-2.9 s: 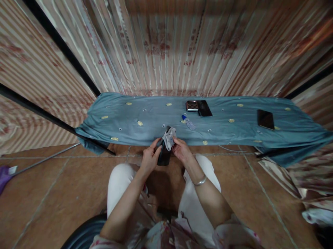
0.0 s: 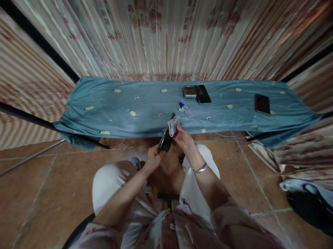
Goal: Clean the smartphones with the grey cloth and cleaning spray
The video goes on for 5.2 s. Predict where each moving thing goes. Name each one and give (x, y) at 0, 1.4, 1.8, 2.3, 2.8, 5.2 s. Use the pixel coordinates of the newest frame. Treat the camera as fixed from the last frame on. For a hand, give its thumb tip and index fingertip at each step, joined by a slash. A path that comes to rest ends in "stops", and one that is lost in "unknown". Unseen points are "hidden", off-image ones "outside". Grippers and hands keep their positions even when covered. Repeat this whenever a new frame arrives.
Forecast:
grey cleaning cloth: (173, 125) (170, 129) (167, 130) (166, 128) (168, 126) (159, 117)
dark teal smartphone: (168, 137) (169, 142) (167, 143) (165, 141) (168, 137) (161, 131)
translucent dark phone case: (165, 139) (149, 122) (147, 105) stops
left hand: (166, 152)/(169, 150) (157, 132)/(157, 136) (153, 116)/(156, 113) (152, 118)/(156, 115) (163, 127)/(174, 129) (155, 121)/(163, 121)
right hand: (174, 125)/(174, 119) (171, 128)/(172, 127) (170, 128)/(170, 128) (169, 127)/(171, 126) (173, 124)/(172, 124) (164, 119)/(158, 109)

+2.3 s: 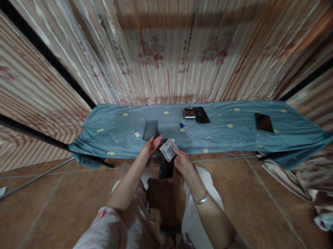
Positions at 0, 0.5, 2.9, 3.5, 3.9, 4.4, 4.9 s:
grey cleaning cloth: (168, 149) (170, 147) (161, 138) (160, 138) (159, 138) (157, 139) (154, 144)
dark teal smartphone: (166, 162) (170, 158) (163, 151) (160, 149) (161, 147) (159, 145) (155, 141)
left hand: (155, 138)/(159, 135) (165, 147)/(176, 150) (157, 142)/(166, 141) (154, 139)/(163, 137) (154, 140)/(163, 136) (152, 139)/(163, 136) (146, 138)/(161, 138)
right hand: (171, 147)/(172, 147) (174, 145)/(174, 145) (166, 139)/(161, 130) (164, 142)/(159, 132) (161, 145)/(155, 135) (158, 148)/(151, 137) (155, 154)/(147, 143)

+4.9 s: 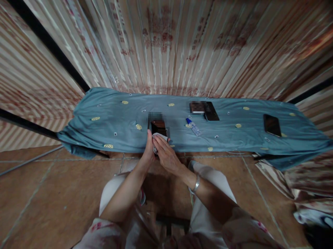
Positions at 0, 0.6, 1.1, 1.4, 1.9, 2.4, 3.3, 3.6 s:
grey cleaning cloth: (159, 140) (158, 142) (160, 140) (164, 136) (167, 132) (164, 132) (165, 135) (163, 138)
dark teal smartphone: (159, 136) (153, 133) (154, 134) (159, 138) (164, 144) (167, 146) (161, 135) (158, 133)
left hand: (149, 132)/(165, 133) (143, 129)/(159, 128) (145, 128)/(159, 128) (152, 132)/(165, 131) (157, 134)/(169, 132) (160, 136)/(168, 131) (154, 130)/(167, 129) (150, 128)/(162, 127)
right hand: (159, 150)/(151, 138) (160, 150)/(151, 139) (164, 145)/(157, 134) (168, 140)/(162, 129) (170, 136)/(165, 126) (167, 137)/(161, 126) (168, 138)/(166, 128) (165, 141)/(164, 130)

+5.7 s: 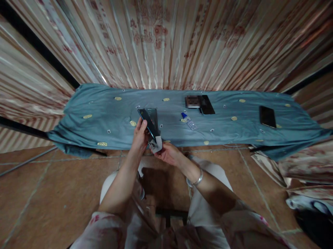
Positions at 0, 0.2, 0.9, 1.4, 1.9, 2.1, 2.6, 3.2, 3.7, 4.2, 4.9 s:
grey cleaning cloth: (157, 145) (158, 144) (163, 138) (166, 133) (167, 131) (169, 128) (167, 130) (175, 125) (170, 127) (177, 123) (166, 130)
dark teal smartphone: (148, 124) (151, 126) (150, 128) (155, 130) (158, 133) (161, 128) (160, 128) (166, 134) (162, 130) (167, 135) (168, 137)
left hand: (147, 119)/(146, 116) (147, 119)/(150, 119) (141, 119)/(153, 121) (145, 122)/(154, 123) (151, 127)/(154, 126) (164, 136)/(151, 124) (168, 144)/(152, 124) (169, 150)/(158, 129) (165, 148)/(154, 127) (164, 152)/(158, 129) (164, 153)/(156, 128)
right hand: (156, 143)/(155, 143) (156, 142)/(157, 143) (160, 135)/(160, 136) (163, 132)/(163, 134) (164, 130)/(163, 134) (167, 127)/(166, 131) (166, 128)/(165, 134) (173, 122)/(169, 126) (169, 125)/(165, 130) (175, 119)/(176, 128) (159, 140)/(151, 132)

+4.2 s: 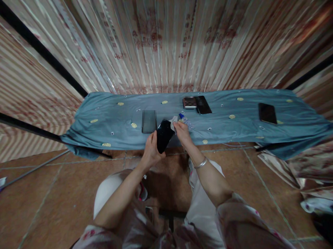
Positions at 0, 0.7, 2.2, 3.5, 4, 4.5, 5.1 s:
grey cleaning cloth: (174, 123) (164, 130) (158, 137) (161, 145) (157, 146) (159, 140) (162, 132)
dark teal smartphone: (165, 135) (166, 136) (155, 127) (144, 135) (140, 133) (139, 133) (147, 137)
left hand: (163, 151)/(156, 130) (163, 152)/(154, 128) (161, 140)/(144, 121) (138, 123)/(146, 127) (144, 126)/(140, 126) (143, 125)/(137, 126) (135, 124)/(152, 127)
right hand: (172, 120)/(173, 128) (158, 139)/(151, 132) (156, 135)/(156, 141) (155, 137)/(152, 140) (153, 141)/(150, 142) unknown

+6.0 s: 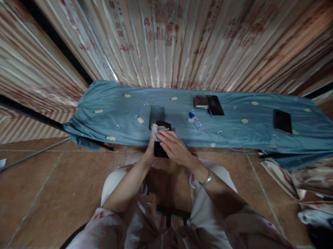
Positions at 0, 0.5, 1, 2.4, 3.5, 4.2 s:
grey cleaning cloth: (158, 131) (165, 126) (162, 130) (177, 130) hidden (161, 131)
dark teal smartphone: (162, 140) (165, 141) (164, 141) (166, 135) (165, 134) (163, 134)
right hand: (161, 144)/(154, 135) (171, 134)/(163, 128) (164, 139)/(160, 133) (171, 138)/(169, 131) (172, 136)/(171, 131) (167, 140)/(160, 134)

